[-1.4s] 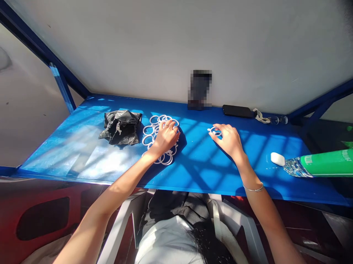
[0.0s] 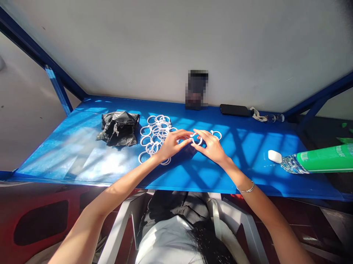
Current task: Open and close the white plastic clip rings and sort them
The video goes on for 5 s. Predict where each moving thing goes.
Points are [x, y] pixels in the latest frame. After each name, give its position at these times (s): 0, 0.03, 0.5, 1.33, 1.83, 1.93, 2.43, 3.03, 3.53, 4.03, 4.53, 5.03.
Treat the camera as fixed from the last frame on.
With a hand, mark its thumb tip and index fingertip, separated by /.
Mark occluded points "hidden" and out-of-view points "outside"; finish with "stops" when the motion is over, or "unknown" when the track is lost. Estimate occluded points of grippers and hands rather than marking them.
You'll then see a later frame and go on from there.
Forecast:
white plastic clip ring: [197, 139] [197, 139] [196, 141] [200, 140] [213, 140] [213, 142] [213, 142] [213, 142] hidden hidden hidden hidden
white plastic clip ring: hidden hidden hidden hidden hidden hidden [164, 126] [164, 123] [182, 136] [191, 144] [192, 142] [194, 143]
left hand: [194, 141]/[195, 136] [194, 141]/[194, 136] [192, 139]/[191, 141] [191, 139]/[190, 140] [158, 120]/[162, 116] [158, 121]/[162, 116] [164, 127]/[164, 127] [169, 124]/[165, 129] [188, 140]/[184, 143] [196, 149]/[192, 144] [197, 149]/[196, 138] [196, 148]/[197, 145]
right hand: [192, 143]/[191, 131] [192, 143]/[192, 131] [191, 146]/[189, 137] [194, 141]/[195, 136] [213, 133]/[213, 127] [213, 133]/[212, 129] [211, 134]/[209, 132] [211, 133]/[208, 132] [197, 140]/[193, 136] [194, 141]/[193, 142] [198, 138]/[196, 138] [198, 138]/[197, 141]

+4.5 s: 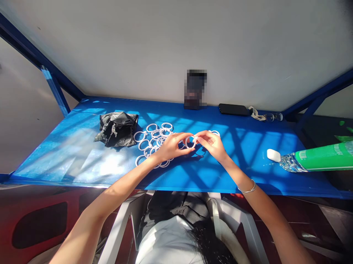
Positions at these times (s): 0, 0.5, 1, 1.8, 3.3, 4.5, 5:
white plastic clip ring: [191, 142] [193, 143] [193, 143] [195, 140] [215, 145] stops
left hand: [195, 148]/[195, 138] [195, 148]/[196, 145] [196, 149]/[196, 146] [192, 144]/[192, 134] [192, 142]/[188, 143] [196, 145]/[196, 147] [195, 146]/[196, 147]

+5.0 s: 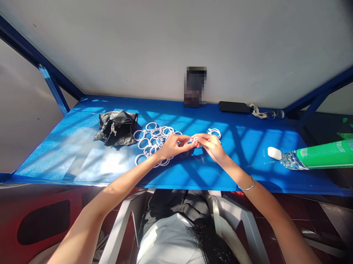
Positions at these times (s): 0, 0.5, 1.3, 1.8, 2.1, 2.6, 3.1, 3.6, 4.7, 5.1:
white plastic clip ring: [193, 140] [191, 141] [214, 134] hidden hidden hidden hidden hidden hidden hidden
white plastic clip ring: [151, 127] [151, 127] [151, 125] [173, 126] [185, 133] [191, 140] [193, 141] [194, 141] [198, 137] [211, 133]
left hand: [195, 144]/[196, 145] [195, 145]/[193, 134] [148, 127]/[151, 129] [174, 127]/[177, 127] [186, 135]/[189, 131] [195, 145]/[193, 137] [196, 146]/[196, 141] [197, 147]/[195, 144] [193, 142]/[193, 132] [167, 128]/[170, 131]
right hand: [196, 138]/[193, 140] [196, 135]/[193, 136] [218, 127]/[214, 129] [209, 127]/[206, 129] [196, 137]/[193, 134] [195, 136]/[193, 137] [198, 136]/[198, 139] [198, 137]/[197, 140] [200, 131]/[200, 133] [215, 128]/[211, 128]

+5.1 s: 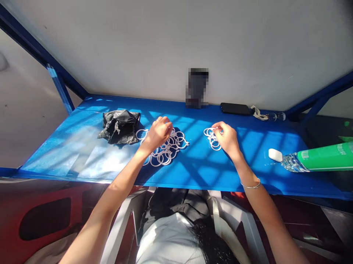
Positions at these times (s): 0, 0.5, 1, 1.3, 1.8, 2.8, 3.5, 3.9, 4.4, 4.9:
white plastic clip ring: hidden [170, 134] [186, 136] [190, 141] [194, 140] [194, 142] [204, 133] [213, 134] hidden hidden
white plastic clip ring: hidden hidden hidden hidden hidden hidden hidden [159, 132] [174, 131] [193, 137]
left hand: [169, 128]/[172, 131] [171, 132]/[172, 133] [189, 137]/[186, 136] [196, 145]/[192, 139] [197, 143]/[195, 142] [197, 144]/[196, 145] [177, 129]/[176, 128] [162, 133]/[159, 135] [178, 130]/[174, 134] [192, 142]/[189, 145]
right hand: [216, 129]/[212, 129] [217, 129]/[213, 130] [198, 136]/[196, 135] [194, 138]/[192, 137] [198, 137]/[196, 139] [199, 139]/[199, 142] [208, 129]/[208, 130] [220, 129]/[217, 130] [213, 128]/[210, 130] [196, 138]/[193, 134]

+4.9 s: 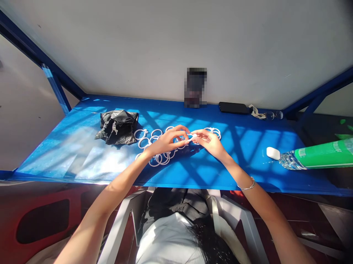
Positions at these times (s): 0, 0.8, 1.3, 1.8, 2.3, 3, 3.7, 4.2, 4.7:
white plastic clip ring: [191, 136] [191, 137] [193, 139] [193, 139] [199, 130] [208, 132] hidden hidden hidden
white plastic clip ring: [140, 134] [140, 134] [140, 134] [140, 134] [140, 134] [142, 132] [151, 118] [189, 144] [192, 137]
left hand: [190, 142]/[188, 144] [192, 138]/[193, 143] [194, 140]/[193, 145] [194, 141]/[193, 144] [177, 127]/[174, 127] [145, 130]/[146, 129] [155, 118]/[159, 115] [195, 144]/[193, 140] [193, 138]/[192, 133]
right hand: [194, 137]/[191, 134] [197, 135]/[192, 136] [196, 137]/[192, 137] [197, 138]/[193, 139] [203, 129]/[204, 130] [215, 129]/[213, 130] [204, 132]/[202, 134] [187, 146]/[188, 142] [192, 139]/[192, 138]

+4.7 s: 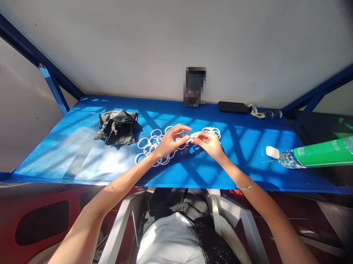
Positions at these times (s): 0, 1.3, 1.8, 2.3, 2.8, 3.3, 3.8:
white plastic clip ring: [192, 137] [190, 139] [191, 141] [195, 136] [207, 132] hidden hidden
white plastic clip ring: [170, 131] [170, 131] [170, 131] [170, 130] [171, 130] [177, 125] [191, 138]
left hand: [192, 138]/[192, 132] [195, 141]/[189, 147] [195, 143]/[187, 150] [185, 133]/[184, 129] [167, 131]/[172, 131] [176, 129]/[179, 124] [190, 144]/[192, 137]
right hand: [192, 139]/[192, 138] [196, 136]/[193, 137] [196, 138]/[194, 140] [199, 133]/[200, 134] [214, 130]/[209, 130] [205, 131]/[202, 131] [195, 135]/[195, 132]

